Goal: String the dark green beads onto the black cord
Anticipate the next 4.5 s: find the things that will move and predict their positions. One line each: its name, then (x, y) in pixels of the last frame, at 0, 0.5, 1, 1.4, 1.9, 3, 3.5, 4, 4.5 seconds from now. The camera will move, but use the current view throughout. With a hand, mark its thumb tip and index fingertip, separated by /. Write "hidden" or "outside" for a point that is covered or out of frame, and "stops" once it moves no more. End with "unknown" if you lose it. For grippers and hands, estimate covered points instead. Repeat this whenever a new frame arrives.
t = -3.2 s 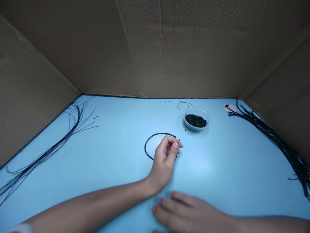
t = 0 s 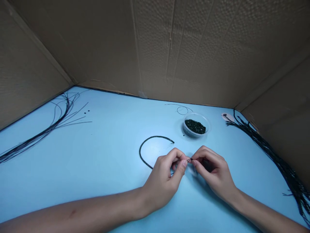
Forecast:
dark green bead: (191, 159) (192, 158) (194, 161) (193, 161) (194, 162) (191, 165) (191, 166) (190, 165) (192, 168)
left hand: (187, 159)/(185, 168) (187, 159)/(185, 167) (190, 163)/(187, 172) (189, 163)/(186, 171) (189, 163)/(187, 172) (187, 171)/(184, 175) (187, 171)/(185, 176) (190, 166)/(189, 173) (190, 169)/(190, 175)
right hand: (193, 161)/(192, 165) (194, 159)/(193, 164) (196, 159)/(196, 164) (195, 160)/(195, 164) (195, 161)/(194, 165) (192, 165)/(191, 168) (191, 166)/(191, 169) (191, 165)/(193, 169) (193, 165)/(195, 171)

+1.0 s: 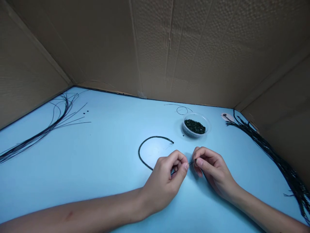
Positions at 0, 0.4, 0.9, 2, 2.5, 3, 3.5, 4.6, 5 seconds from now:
black cord strung with dark green beads: (139, 151) (138, 151) (138, 151) (139, 151) (139, 151) (139, 151) (139, 151) (159, 154) (157, 156)
dark green bead: (194, 161) (193, 161) (193, 162) (190, 165) (190, 166) (190, 165) (191, 168) hidden hidden
left hand: (189, 163)/(186, 172) (189, 162)/(186, 171) (189, 163)/(186, 172) (186, 171)/(184, 175) (186, 172)/(184, 176) (189, 166)/(188, 174) (189, 169)/(189, 175) stops
right hand: (196, 159)/(195, 164) (195, 160)/(194, 164) (194, 161)/(194, 165) (191, 165)/(191, 168) (191, 166)/(191, 169) (190, 165)/(192, 169) (192, 165)/(195, 171) (196, 162)/(197, 167) (193, 163)/(195, 168)

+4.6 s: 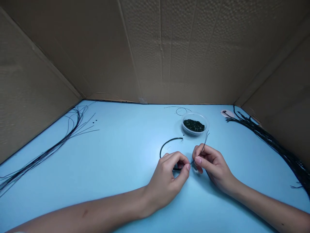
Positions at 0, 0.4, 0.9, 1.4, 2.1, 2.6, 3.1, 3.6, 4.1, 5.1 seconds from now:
black cord strung with dark green beads: (160, 153) (159, 155) (158, 154) (158, 155) (158, 155) (157, 156) (157, 156) (150, 159) (149, 158) (146, 158)
left hand: (188, 165)/(189, 170) (190, 164)/(190, 167) (188, 161)/(187, 169) (188, 161)/(187, 169) (189, 162)/(188, 170) (187, 167)/(189, 173) (186, 165)/(186, 172) (189, 167)/(191, 165) (189, 168)/(190, 173) (185, 172)/(184, 177)
right hand: (194, 157)/(197, 162) (192, 158)/(195, 163) (192, 158)/(196, 163) (192, 160)/(196, 163) (192, 161)/(193, 166) (198, 149)/(202, 156) (202, 141)/(202, 145) (196, 157)/(195, 163) (192, 164)/(190, 169) (187, 167)/(189, 172)

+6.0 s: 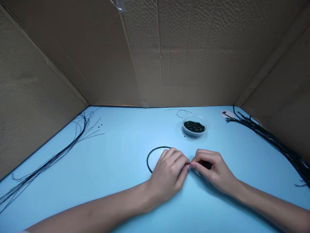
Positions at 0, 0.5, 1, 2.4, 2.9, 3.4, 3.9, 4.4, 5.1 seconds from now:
black cord strung with dark green beads: (147, 160) (147, 160) (146, 161) (148, 161) (154, 162) (153, 158) (153, 159) (152, 158) (150, 159)
dark green bead: hidden hidden hidden (195, 130) (197, 158) (199, 154) (199, 154) (200, 157) (197, 167)
left hand: (187, 165)/(189, 168) (187, 168)/(188, 174) (188, 168)/(189, 172) (188, 171)/(191, 175) (192, 176)/(194, 181) (192, 176)/(193, 181) (191, 176)/(193, 181) (190, 173)/(192, 178) (189, 169)/(191, 175)
right hand: (190, 162)/(193, 170) (191, 166)/(195, 174) (190, 165)/(194, 173) (194, 129)/(195, 130) (198, 159)/(196, 159) (202, 155)/(198, 155) (202, 155)/(198, 156) (201, 157)/(200, 160) (197, 167)/(197, 169)

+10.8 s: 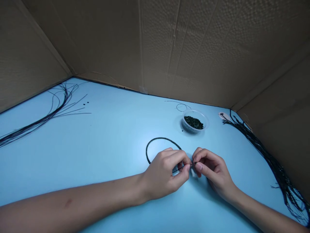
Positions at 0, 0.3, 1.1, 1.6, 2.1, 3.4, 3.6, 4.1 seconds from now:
black cord strung with dark green beads: (146, 150) (146, 150) (146, 150) (146, 150) (146, 151) (146, 150) (150, 151) (152, 149)
right hand: (196, 163)/(195, 166) (194, 164)/(195, 167) (194, 163)/(192, 166) (194, 164)/(192, 166) (193, 164)/(192, 168) (196, 161)/(195, 166) (203, 155)/(202, 161) (199, 160)/(196, 159)

